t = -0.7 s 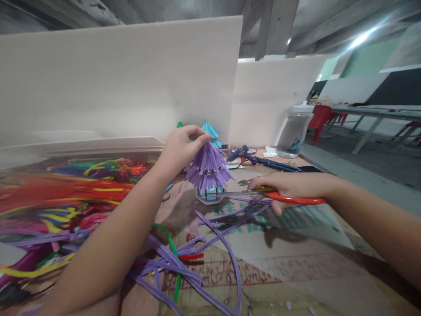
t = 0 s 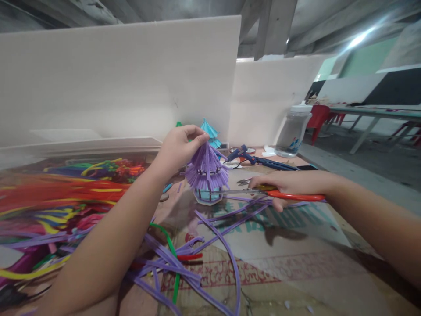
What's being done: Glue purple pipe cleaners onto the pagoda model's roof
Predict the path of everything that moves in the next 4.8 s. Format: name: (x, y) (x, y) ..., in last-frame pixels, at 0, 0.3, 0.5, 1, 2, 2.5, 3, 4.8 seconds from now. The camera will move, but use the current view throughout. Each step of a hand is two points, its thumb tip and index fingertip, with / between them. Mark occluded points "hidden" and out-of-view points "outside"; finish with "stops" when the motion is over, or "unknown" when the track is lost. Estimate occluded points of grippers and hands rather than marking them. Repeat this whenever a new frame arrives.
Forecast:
purple pagoda model: (208, 172) (207, 172) (209, 175) (215, 179) stops
scissors with red and yellow handles: (264, 192) (271, 180) (267, 184) (263, 187) (260, 188) (260, 188) hidden hidden
left hand: (208, 137)/(206, 142) (210, 137)/(207, 143) (216, 138)/(212, 145) (225, 144)/(223, 148) stops
right hand: (269, 205)/(256, 198) (277, 192)/(262, 183) (272, 195)/(260, 187) (274, 204)/(255, 194) (270, 207)/(249, 195) (258, 205)/(251, 196) unknown

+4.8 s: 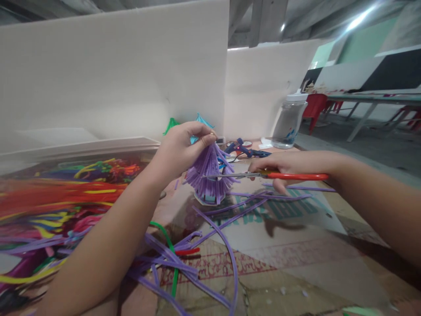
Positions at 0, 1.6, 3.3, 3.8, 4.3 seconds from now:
purple pagoda model: (210, 175) (200, 169) (201, 168) (199, 165) (199, 165)
scissors with red and yellow handles: hidden (267, 177) (267, 180) (273, 153) (267, 187)
left hand: (214, 137)/(214, 141) (198, 132)/(197, 137) (194, 128)/(193, 134) (191, 124)/(190, 131) (196, 125)/(196, 132)

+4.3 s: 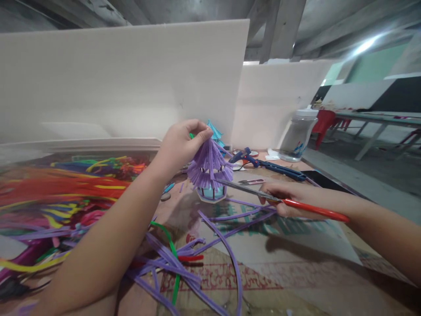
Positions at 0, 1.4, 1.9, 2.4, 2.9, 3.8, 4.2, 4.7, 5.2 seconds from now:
purple pagoda model: (210, 170) (218, 176) (216, 175) (219, 177) (219, 178) (215, 177) stops
scissors with red and yellow handles: (276, 199) (267, 207) (273, 202) (271, 203) (270, 204) (258, 222) (249, 218) stops
left hand: (211, 132)/(209, 138) (222, 141)/(220, 144) (221, 139)/(219, 143) (224, 141)/(221, 145) (225, 141)/(222, 146) (217, 139)/(214, 145) (217, 138)/(214, 145) (218, 137)/(213, 144) (221, 140)/(215, 147)
right hand: (271, 211)/(265, 205) (258, 225)/(262, 219) (268, 214)/(266, 212) (267, 219)/(264, 213) (268, 219)/(263, 214) (267, 234)/(255, 226) (248, 189)/(251, 190) (230, 173)/(230, 170) (235, 168)/(233, 171)

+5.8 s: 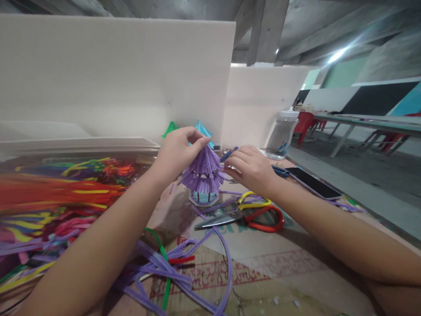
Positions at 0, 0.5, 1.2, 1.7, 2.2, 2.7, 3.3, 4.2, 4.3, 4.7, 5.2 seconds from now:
long curved purple pipe cleaner: (229, 256) (229, 256) (229, 256) (229, 256) (229, 256) (237, 256) (241, 252) (244, 246) stops
left hand: (209, 138)/(204, 145) (206, 136)/(203, 143) (201, 136)/(199, 141) (199, 136)/(199, 138) (201, 140)/(200, 135) (204, 144)/(202, 140) (210, 145)/(208, 143) (197, 132)/(194, 137) stops
right hand: (222, 169)/(227, 169) (221, 173)/(227, 169) (231, 160)/(231, 163) (229, 167)/(229, 168) (216, 215)/(215, 210) (234, 212)/(231, 210) (241, 212)/(239, 209) (247, 212)/(244, 205) stops

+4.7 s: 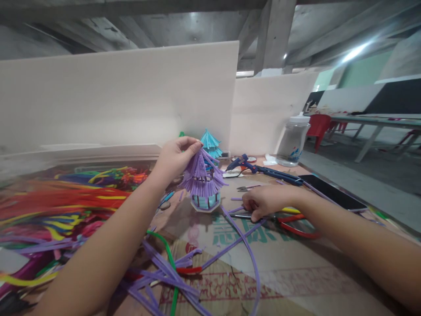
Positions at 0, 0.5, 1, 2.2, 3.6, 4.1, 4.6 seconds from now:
purple pagoda model: (204, 179) (205, 178) (203, 185) (204, 181) (204, 182) (210, 184) (215, 186)
left hand: (204, 143)/(202, 148) (203, 142)/(202, 147) (206, 148)/(205, 153) (199, 148)/(199, 151) (202, 147)/(201, 145) (213, 151)/(211, 158) (219, 153)/(217, 159)
right hand: (254, 223)/(250, 213) (254, 221)/(250, 212) (254, 222)/(250, 213) (254, 222)/(251, 214) (253, 223)/(250, 214) (228, 184)/(227, 174) (233, 183)/(234, 187)

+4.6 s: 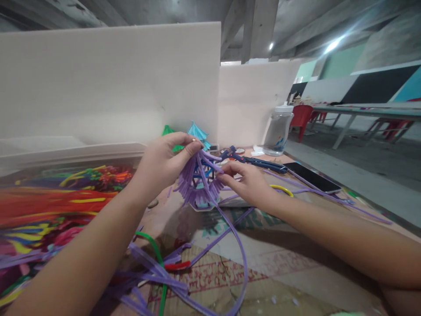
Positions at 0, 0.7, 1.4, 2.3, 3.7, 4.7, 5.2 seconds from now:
purple pagoda model: (201, 180) (201, 180) (201, 182) (204, 185) (197, 189) (198, 196) (196, 194)
left hand: (202, 145)/(201, 152) (196, 141)/(196, 148) (204, 148)/(203, 156) (214, 156)/(211, 162) (213, 154)/(210, 161) (221, 159)/(214, 164) (215, 155)/(210, 160)
right hand: (219, 175)/(220, 179) (223, 160)/(224, 172) (218, 180)/(216, 185) (219, 186)/(218, 185) (220, 181)/(223, 185) (214, 189)/(222, 189) (226, 173)/(226, 185)

